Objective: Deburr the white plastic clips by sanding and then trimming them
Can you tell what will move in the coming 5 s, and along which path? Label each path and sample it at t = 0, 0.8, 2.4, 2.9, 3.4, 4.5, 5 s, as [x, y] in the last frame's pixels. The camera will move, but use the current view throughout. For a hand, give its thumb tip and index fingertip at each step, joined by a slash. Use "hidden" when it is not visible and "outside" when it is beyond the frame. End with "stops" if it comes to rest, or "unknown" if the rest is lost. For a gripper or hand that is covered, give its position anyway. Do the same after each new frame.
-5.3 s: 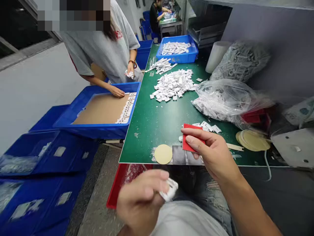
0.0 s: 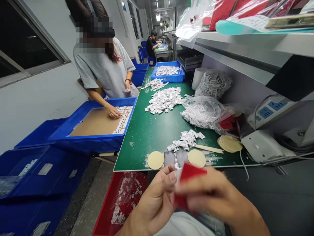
red sanding block: [189, 186] [198, 180] [198, 151] [199, 160] hidden [223, 157] [226, 158]
white plastic clip: [177, 172] [181, 188] [173, 181] [168, 176] [176, 177] [197, 134] hidden
left hand: [175, 170]/[175, 166] [182, 186]/[179, 180] [170, 195]/[170, 194] [168, 175]/[166, 165] [173, 174]/[172, 169] [202, 130]/[199, 125] [189, 136]/[188, 132]
right hand: [189, 175]/[180, 166] [185, 166]/[178, 155] [194, 160]/[187, 151] [207, 164]/[197, 159] unknown

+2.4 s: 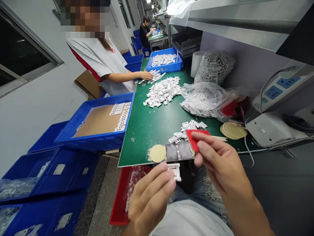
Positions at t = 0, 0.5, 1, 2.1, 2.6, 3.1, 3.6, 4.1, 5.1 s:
red sanding block: [198, 141] [200, 150] hidden [227, 145] [230, 146] [221, 147] [221, 149] [198, 152] [183, 143]
white plastic clip: [174, 172] [166, 169] [176, 169] [197, 123] hidden hidden hidden hidden hidden
white plastic clip: hidden hidden hidden hidden hidden hidden [175, 122] [170, 143] [169, 155]
left hand: [171, 187]/[170, 186] [166, 168]/[164, 158] [173, 166]/[172, 161] [202, 118]/[200, 113] [190, 126]/[189, 122] [185, 131]/[184, 127] [179, 121]/[178, 118] [168, 143]/[168, 142] [172, 159]/[166, 155]
right hand: [194, 151]/[187, 142] [208, 154]/[197, 149] unknown

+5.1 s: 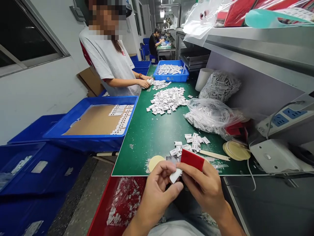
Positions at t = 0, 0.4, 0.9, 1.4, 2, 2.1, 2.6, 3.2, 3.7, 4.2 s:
red sanding block: [192, 163] [215, 162] [201, 172] [207, 149] [192, 199] [192, 152] [189, 163] [189, 169] [195, 148] [209, 166]
white plastic clip: [176, 175] [174, 169] [176, 170] [177, 178] [177, 174] [175, 171] [172, 176] [187, 199] [190, 222] [178, 192]
left hand: [179, 180]/[172, 174] [174, 169]/[170, 171] [175, 171]/[175, 166] [178, 177]/[180, 174] [173, 181]/[160, 166] [171, 181]/[159, 169] [173, 177]/[167, 174] [185, 202]/[177, 192] [188, 224]/[180, 212] [174, 199]/[170, 208]
right hand: [185, 172]/[177, 166] [205, 168]/[200, 163] [206, 184]/[195, 177] [197, 166]/[194, 153] [193, 169]/[187, 155] [194, 165]/[187, 152] [183, 179]/[178, 172] [196, 180]/[188, 172] [191, 155]/[187, 146] [202, 180]/[191, 164]

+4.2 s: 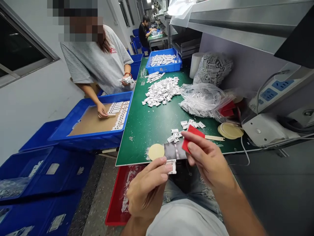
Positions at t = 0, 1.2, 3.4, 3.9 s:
red sanding block: [193, 140] [200, 159] [221, 141] [223, 141]
white plastic clip: [170, 167] [179, 179] [203, 115] hidden
left hand: [167, 174]/[162, 179] [177, 175]/[170, 177] [199, 114]/[203, 111] [189, 124]/[188, 120]
right hand: [187, 152]/[179, 141] [187, 153]/[180, 149] [215, 140]/[209, 135] [220, 140]/[212, 137]

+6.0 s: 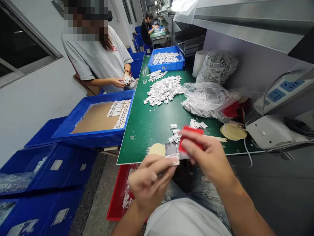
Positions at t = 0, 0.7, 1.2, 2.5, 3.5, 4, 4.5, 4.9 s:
red sanding block: [191, 140] [195, 133] [193, 141] hidden [178, 159] [196, 162] [255, 179] [234, 169]
white plastic clip: hidden [174, 170] [161, 172] [166, 162] [163, 164] [183, 168] hidden hidden
right hand: [184, 152]/[179, 140] [179, 149]/[174, 140] [187, 139]/[182, 135] unknown

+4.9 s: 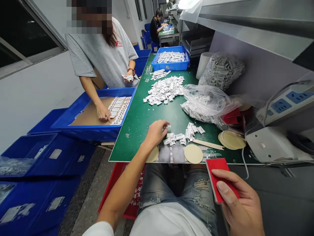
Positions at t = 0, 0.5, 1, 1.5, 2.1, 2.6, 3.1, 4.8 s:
red sanding block: [222, 179] [167, 162] [161, 175] [158, 185] [168, 155] [185, 141] [182, 156] [182, 141]
white plastic clip: [168, 127] [162, 137] [152, 152] [151, 158] [157, 156] [156, 159] [160, 160] [152, 165]
left hand: [170, 127]/[170, 125] [161, 166]/[149, 149] [154, 160]/[152, 154] [153, 165]/[137, 155] [157, 156]/[158, 158] [157, 160]/[158, 163] [160, 166]/[158, 160] [149, 171]/[143, 181]
right hand: [218, 184]/[215, 176] [171, 165]/[167, 151] [162, 167]/[157, 154] [163, 157]/[162, 143] [172, 166]/[162, 161] [177, 152]/[172, 145] [181, 155]/[179, 147] [173, 147]/[173, 139]

